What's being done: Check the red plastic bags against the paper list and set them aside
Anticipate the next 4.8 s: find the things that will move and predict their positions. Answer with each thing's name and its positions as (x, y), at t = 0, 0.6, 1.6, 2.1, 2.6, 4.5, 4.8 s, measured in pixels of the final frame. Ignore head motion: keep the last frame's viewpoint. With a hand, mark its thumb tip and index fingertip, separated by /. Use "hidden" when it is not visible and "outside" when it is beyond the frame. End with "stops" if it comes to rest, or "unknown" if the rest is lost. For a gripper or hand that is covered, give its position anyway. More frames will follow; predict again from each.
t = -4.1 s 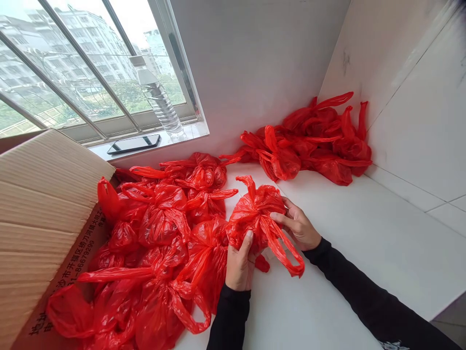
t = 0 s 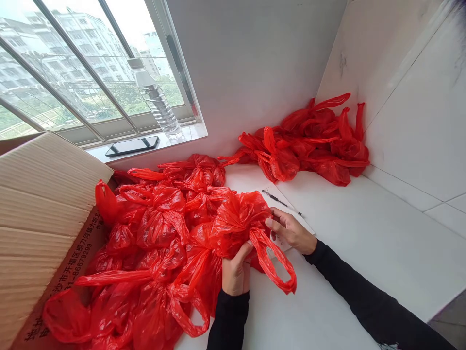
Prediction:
knotted red plastic bag: (240, 224) (252, 231) (177, 198) (146, 196) (167, 190) (158, 192) (158, 192)
knotted red plastic bag: (282, 161) (282, 161) (282, 161) (282, 161) (282, 161) (260, 235) (266, 236)
left hand: (252, 239)/(242, 222) (255, 250)/(252, 243) (203, 205)/(198, 194) (178, 187)/(175, 183) (197, 192)/(192, 184) (241, 230)/(244, 215) (252, 230)/(247, 222)
right hand: (264, 223)/(261, 223) (268, 220)/(259, 216) (269, 215)/(261, 212) (265, 219)/(259, 218) (264, 215)/(258, 216) (273, 213)/(264, 208) (279, 205)/(267, 203)

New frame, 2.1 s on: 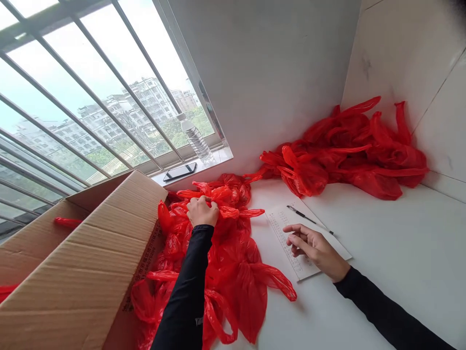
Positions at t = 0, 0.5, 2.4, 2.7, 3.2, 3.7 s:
knotted red plastic bag: (191, 210) (205, 204) (198, 208) stops
knotted red plastic bag: (309, 176) (309, 176) (285, 250) (291, 251) (291, 256) (289, 251)
left hand: (212, 201)/(210, 198) (227, 206)/(224, 198) (266, 243)/(269, 229) (276, 244)/(272, 236) (287, 250)/(283, 241) unknown
right hand: (289, 234)/(284, 233) (288, 230)/(283, 230) (296, 229)/(287, 223) (303, 221)/(292, 218) (295, 232)/(292, 225) (291, 235)/(291, 230)

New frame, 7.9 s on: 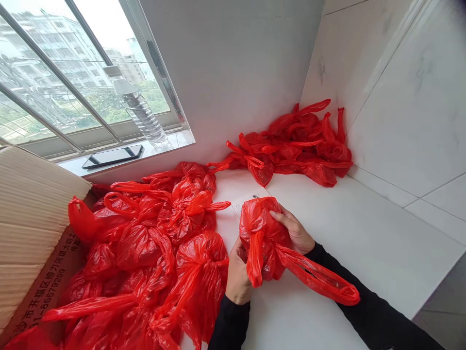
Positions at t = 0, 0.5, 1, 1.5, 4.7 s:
knotted red plastic bag: (262, 236) (259, 256) (179, 322) outside outside
knotted red plastic bag: (261, 167) (261, 167) (261, 167) (261, 167) (247, 253)
left hand: (265, 251)/(257, 235) (269, 289)/(241, 257) (132, 324)/(143, 293) outside (214, 253)/(234, 240)
right hand: (272, 210)/(268, 207) (264, 233)/(267, 221) (263, 249)/(246, 237) (253, 262)/(240, 257) (265, 215)/(258, 216)

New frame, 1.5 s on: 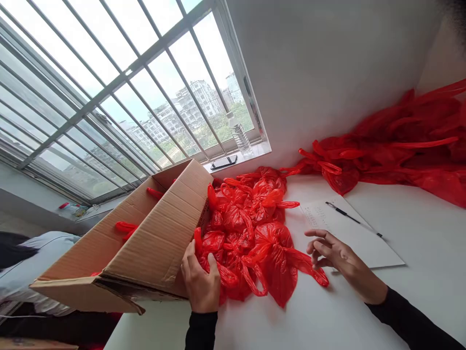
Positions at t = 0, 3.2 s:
knotted red plastic bag: (215, 264) (217, 240)
knotted red plastic bag: (341, 175) (311, 238)
left hand: (209, 252)/(196, 239) (282, 228)/(300, 226)
right hand: (315, 241)/(304, 237) (335, 211)/(327, 212)

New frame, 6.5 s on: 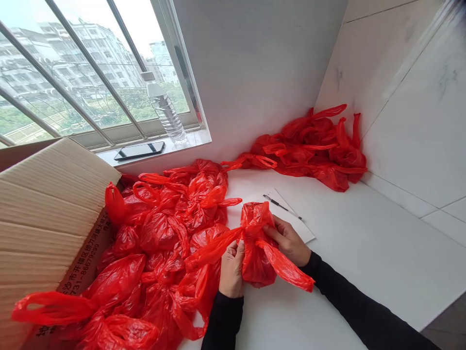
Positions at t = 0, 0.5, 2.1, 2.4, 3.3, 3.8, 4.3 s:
knotted red plastic bag: (257, 243) (257, 241) (258, 249) (259, 256) (258, 258) (260, 251) (241, 235)
left hand: (246, 240)/(251, 238) (245, 245)/(240, 228) (246, 244)/(247, 235) (250, 250)/(252, 239) (249, 252)/(248, 239) (249, 247)/(246, 232) (236, 245)/(240, 235)

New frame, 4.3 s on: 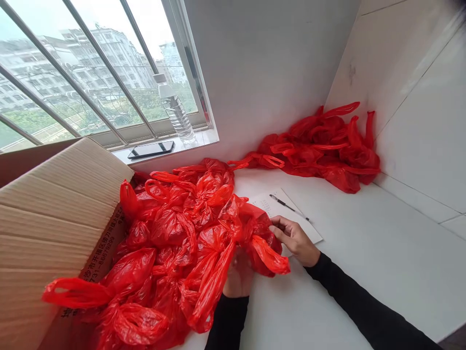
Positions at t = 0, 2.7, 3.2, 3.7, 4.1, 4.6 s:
knotted red plastic bag: (246, 233) (164, 262) stops
knotted red plastic bag: hidden (300, 150) (277, 183) (245, 229) (261, 238) (264, 246)
right hand: (270, 226)/(262, 226) (302, 160)/(304, 161) unknown

